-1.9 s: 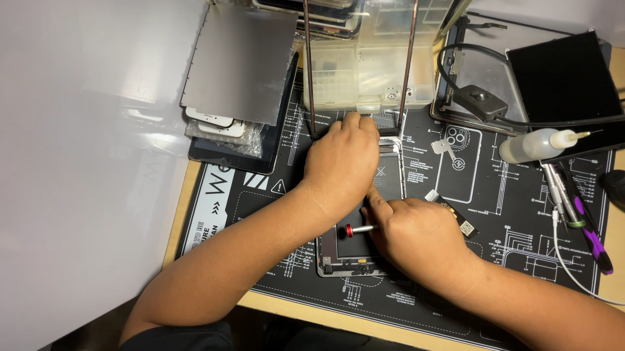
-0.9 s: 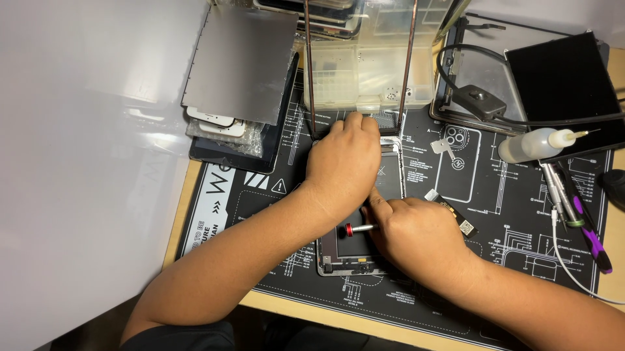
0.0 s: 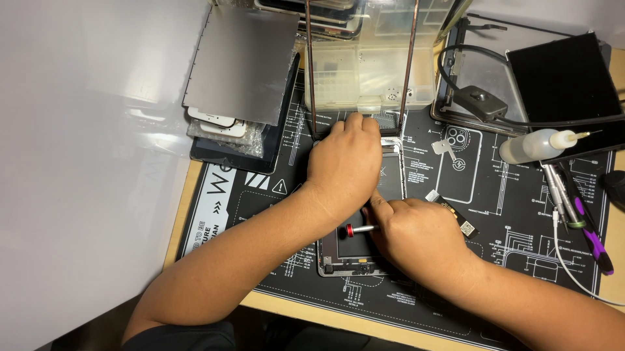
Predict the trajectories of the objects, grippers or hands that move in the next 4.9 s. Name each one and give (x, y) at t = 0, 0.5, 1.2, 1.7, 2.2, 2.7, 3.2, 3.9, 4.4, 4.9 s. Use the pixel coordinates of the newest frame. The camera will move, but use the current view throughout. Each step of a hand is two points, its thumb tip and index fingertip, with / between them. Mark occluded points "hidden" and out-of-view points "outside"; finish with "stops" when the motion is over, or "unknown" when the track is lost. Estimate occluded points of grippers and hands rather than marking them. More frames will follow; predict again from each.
silver screwdriver with red cap: (367, 228) (368, 228) (368, 228) (367, 227) (367, 228) (366, 228) (366, 228) (395, 209) (440, 187) (454, 196)
left hand: (360, 152)/(366, 136) (360, 154)/(366, 138) (360, 149)/(366, 138) (358, 146)/(368, 134) (378, 153)/(383, 144) (321, 198)/(281, 189) (313, 208)/(297, 210) stops
right hand: (387, 221)/(375, 192) (389, 219)/(375, 191) (389, 218)/(372, 187) (377, 214)/(372, 185) (372, 215)/(370, 183) (373, 214)/(370, 182) (368, 216)/(369, 182) (413, 231)/(420, 227) (476, 211)/(465, 204) (474, 212)/(503, 223)

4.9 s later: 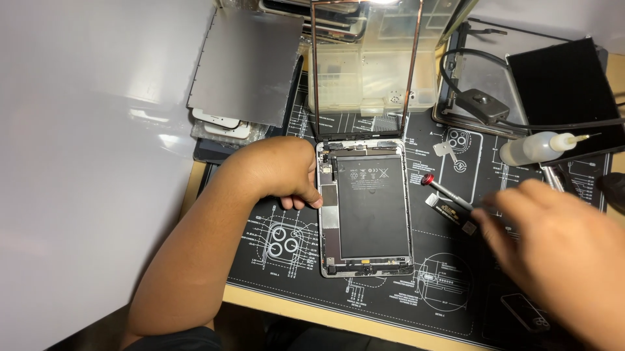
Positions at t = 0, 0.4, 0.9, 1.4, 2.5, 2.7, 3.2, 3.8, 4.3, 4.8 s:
flat black pry tool with metal tip: (451, 214) (451, 214) (451, 210) (450, 216) (497, 187) stops
translucent squeeze bottle with needle tip: (536, 148) (536, 148) (536, 148) (536, 148) (536, 148) (536, 148) (562, 142) (593, 174) (570, 181) (559, 184)
right hand: (477, 214)/(505, 225) (457, 238)/(479, 232) (451, 237)/(471, 231) (455, 237)/(473, 227) (512, 199)/(534, 203) (533, 172)/(594, 154) (559, 148)/(586, 121) (571, 187)/(580, 151) (555, 195)/(550, 163) (549, 199)/(544, 164)

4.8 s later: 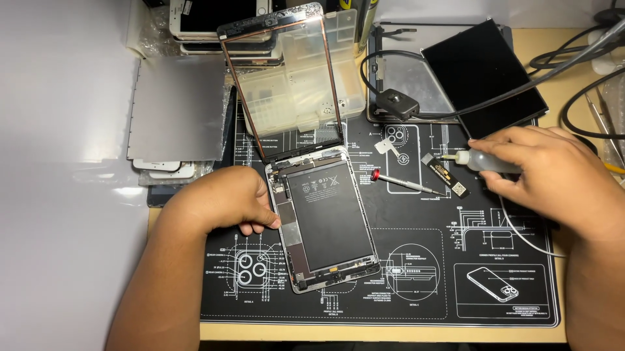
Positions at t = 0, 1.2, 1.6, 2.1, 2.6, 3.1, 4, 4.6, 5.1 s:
flat black pry tool with metal tip: (444, 175) (444, 175) (444, 175) (444, 175) (444, 175) (440, 170) (434, 176) (341, 173) (335, 166)
translucent squeeze bottle with needle tip: (488, 161) (482, 163) (485, 160) (462, 129) (455, 130) stops
right hand: (485, 176)/(473, 145) (480, 181)/(468, 148) (483, 178)/(474, 145) (463, 141)/(486, 112) (498, 148)/(523, 106) (441, 181)/(447, 162) (442, 173)/(433, 156) (349, 181)/(342, 176) (344, 171)/(336, 169)

